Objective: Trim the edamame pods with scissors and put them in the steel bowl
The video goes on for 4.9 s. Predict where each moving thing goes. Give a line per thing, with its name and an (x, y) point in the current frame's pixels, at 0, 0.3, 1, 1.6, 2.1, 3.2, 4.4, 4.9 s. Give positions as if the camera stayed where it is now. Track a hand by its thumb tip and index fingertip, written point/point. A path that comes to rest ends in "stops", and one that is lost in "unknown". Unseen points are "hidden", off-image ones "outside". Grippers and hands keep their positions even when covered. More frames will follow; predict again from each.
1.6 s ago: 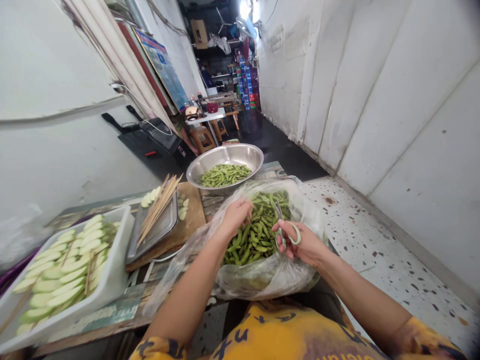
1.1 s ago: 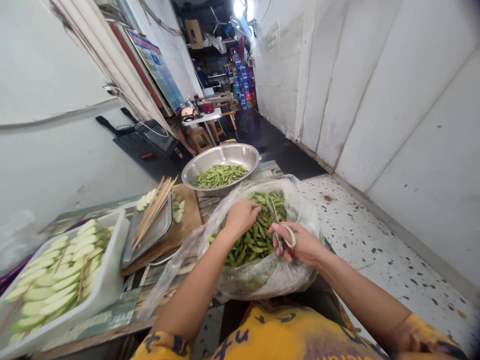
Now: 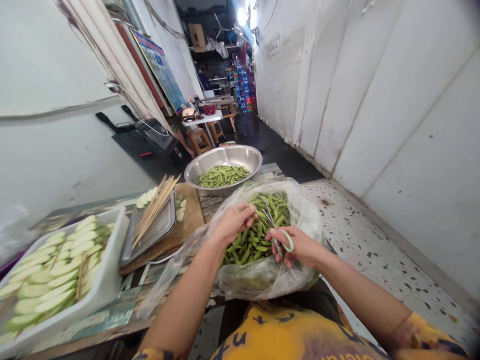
scissors with pale green handles: (276, 232) (275, 232) (284, 225) (283, 227) (277, 232) (273, 232) (279, 230) (277, 230)
handful of green edamame pods: (253, 213) (254, 214) (242, 211) (259, 205) (255, 216) (251, 219) (261, 200) (256, 213)
left hand: (258, 206)/(256, 215) (259, 209)/(256, 212) (247, 202)/(248, 205) (266, 208)/(265, 207) (261, 218)/(265, 218) (265, 218)/(259, 220) (260, 206)/(260, 209) (263, 216)/(262, 215)
right hand: (267, 229)/(268, 240) (265, 228)/(266, 240) (276, 220)/(273, 231) (275, 224)/(273, 234) (265, 236)/(278, 247) (261, 234)/(267, 242) (273, 229)/(272, 238) (268, 230)/(269, 238)

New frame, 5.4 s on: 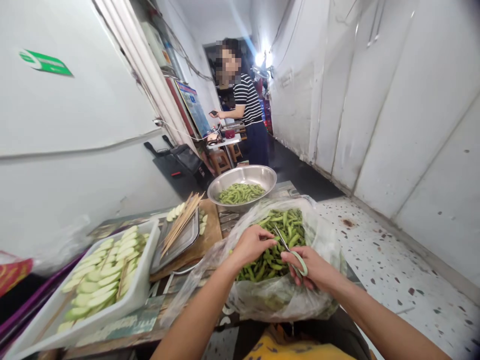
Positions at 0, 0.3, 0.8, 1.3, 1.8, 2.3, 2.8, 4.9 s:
scissors with pale green handles: (289, 253) (291, 250) (288, 249) (302, 242) (303, 243) (298, 247) (293, 253) (297, 249)
handful of green edamame pods: (269, 238) (268, 231) (272, 240) (272, 230) (280, 239) (273, 226) (273, 235) (233, 186)
left hand: (277, 243)/(276, 241) (275, 232)/(271, 232) (278, 234)/(269, 237) (275, 232)/(275, 228) (285, 242)/(279, 238) (278, 226)/(278, 233) (280, 235)/(278, 244) (243, 186)/(239, 187)
right hand: (278, 255)/(286, 266) (281, 249)/(283, 260) (278, 249)/(282, 261) (291, 239)/(293, 250) (294, 239)/(293, 249) (287, 248)/(295, 258) (280, 256)/(287, 260) (289, 246)/(289, 258)

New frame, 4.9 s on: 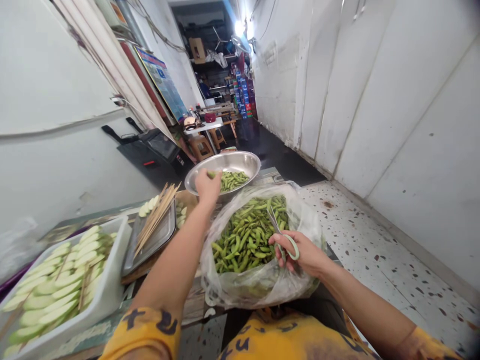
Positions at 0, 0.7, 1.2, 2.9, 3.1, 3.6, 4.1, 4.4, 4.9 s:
scissors with pale green handles: (280, 236) (288, 233) (279, 237) (268, 237) (272, 238) (264, 241) (283, 232) (286, 234) (274, 239)
handful of green edamame pods: hidden (266, 207) (265, 220) hidden (251, 222) (241, 223) (250, 210) (252, 215) (254, 225)
left hand: (223, 174)/(218, 176) (270, 206)/(270, 214) (269, 220)/(269, 229) unknown
right hand: (271, 235)/(272, 245) (279, 229)/(278, 239) (266, 239)/(276, 249) (258, 250)/(265, 253) (260, 241)/(261, 247) (252, 243)/(254, 246) (275, 223)/(271, 234) (277, 226)/(274, 237) (260, 243)/(271, 251)

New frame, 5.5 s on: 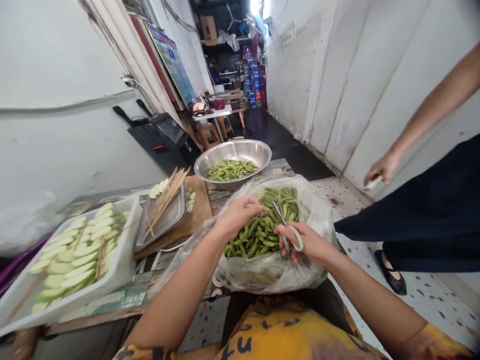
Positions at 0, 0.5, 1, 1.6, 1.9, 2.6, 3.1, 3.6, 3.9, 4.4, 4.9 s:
scissors with pale green handles: (287, 227) (284, 227) (303, 222) (288, 227) (285, 232) (288, 233) (288, 228) (293, 227) (303, 229) (300, 227) (288, 229)
handful of green edamame pods: (259, 208) (265, 214) (279, 196) (262, 213) (258, 220) (260, 204) (271, 211) (262, 191) (229, 168) hidden hidden
handful of green edamame pods: hidden hidden hidden hidden hidden hidden hidden hidden hidden (272, 200) (271, 210)
left hand: (265, 208)/(261, 209) (271, 210)/(263, 213) (284, 197)/(277, 202) (269, 218)/(265, 221) (263, 226)/(259, 230) (273, 207)/(265, 208) (273, 214)/(271, 214) (262, 188)/(259, 191) (239, 165)/(229, 145) (271, 203)/(273, 201) (275, 216)/(269, 214)
right hand: (275, 226)/(277, 235) (272, 225)/(277, 237) (297, 217)/(290, 227) (274, 230)/(284, 239) (274, 234)/(284, 245) (277, 234)/(281, 244) (275, 231)/(281, 238) (282, 225)/(284, 237) (295, 223)/(289, 234) (290, 224)/(288, 234) (275, 229)/(281, 237)

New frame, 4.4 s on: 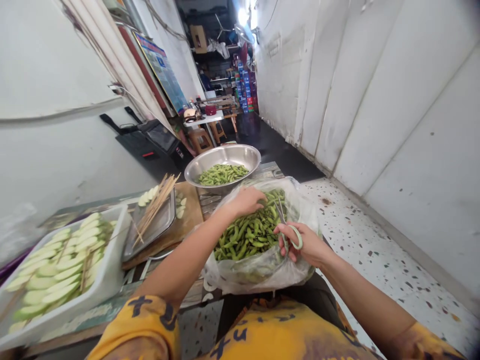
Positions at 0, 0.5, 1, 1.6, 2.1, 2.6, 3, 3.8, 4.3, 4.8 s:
scissors with pale green handles: (287, 227) (275, 229) (275, 230) (276, 229) (274, 225) (289, 220) (292, 223) (282, 226) (281, 225) (277, 228)
handful of green edamame pods: (262, 202) (260, 212) (261, 211) (254, 206) (256, 209) (261, 217) (259, 214) (260, 209) stops
left hand: (260, 205)/(263, 203) (264, 217)/(259, 216) (266, 216)/(261, 219) (258, 200)/(256, 203) (262, 203)/(259, 208) (263, 218)/(264, 213) (262, 217)/(264, 212) (269, 213)/(263, 214) (269, 211)/(265, 213) (264, 207)/(261, 207)
right hand: (276, 224)/(276, 234) (263, 229)/(269, 237) (261, 232)/(271, 241) (266, 224)/(265, 236) (262, 224)/(266, 235) (280, 213)/(277, 224) (283, 217)/(280, 227) (269, 229)/(275, 236) (269, 227)/(280, 236) (266, 229)/(274, 240)

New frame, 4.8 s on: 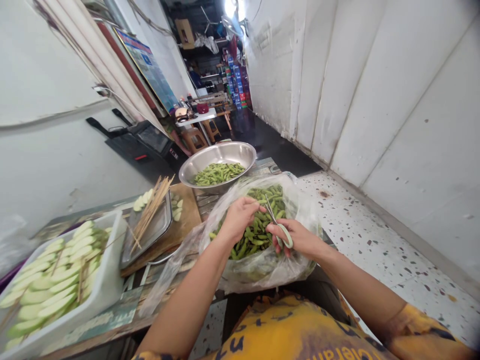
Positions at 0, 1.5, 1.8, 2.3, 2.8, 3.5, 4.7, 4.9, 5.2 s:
scissors with pale green handles: (276, 224) (284, 220) (279, 222) (275, 223) (294, 216) (295, 217) (281, 225) stops
handful of green edamame pods: (259, 206) (264, 205) (262, 210) (260, 211) (250, 206) (277, 215) (262, 213) (264, 213) (261, 209)
left hand: (262, 204)/(258, 204) (267, 203)/(269, 211) (268, 209)/(267, 215) (265, 209)/(262, 208) (257, 199)/(255, 201) (284, 214)/(277, 224) (271, 215)/(260, 226) (271, 216)/(261, 225) (269, 214)/(260, 220)
right hand: (265, 226)/(274, 237) (271, 224)/(276, 229) (266, 227)/(279, 234) (264, 223)/(267, 232) (285, 207)/(282, 217) (286, 211)/(283, 219) (269, 231)/(283, 240) (268, 230)/(283, 240) (269, 228)/(279, 236)

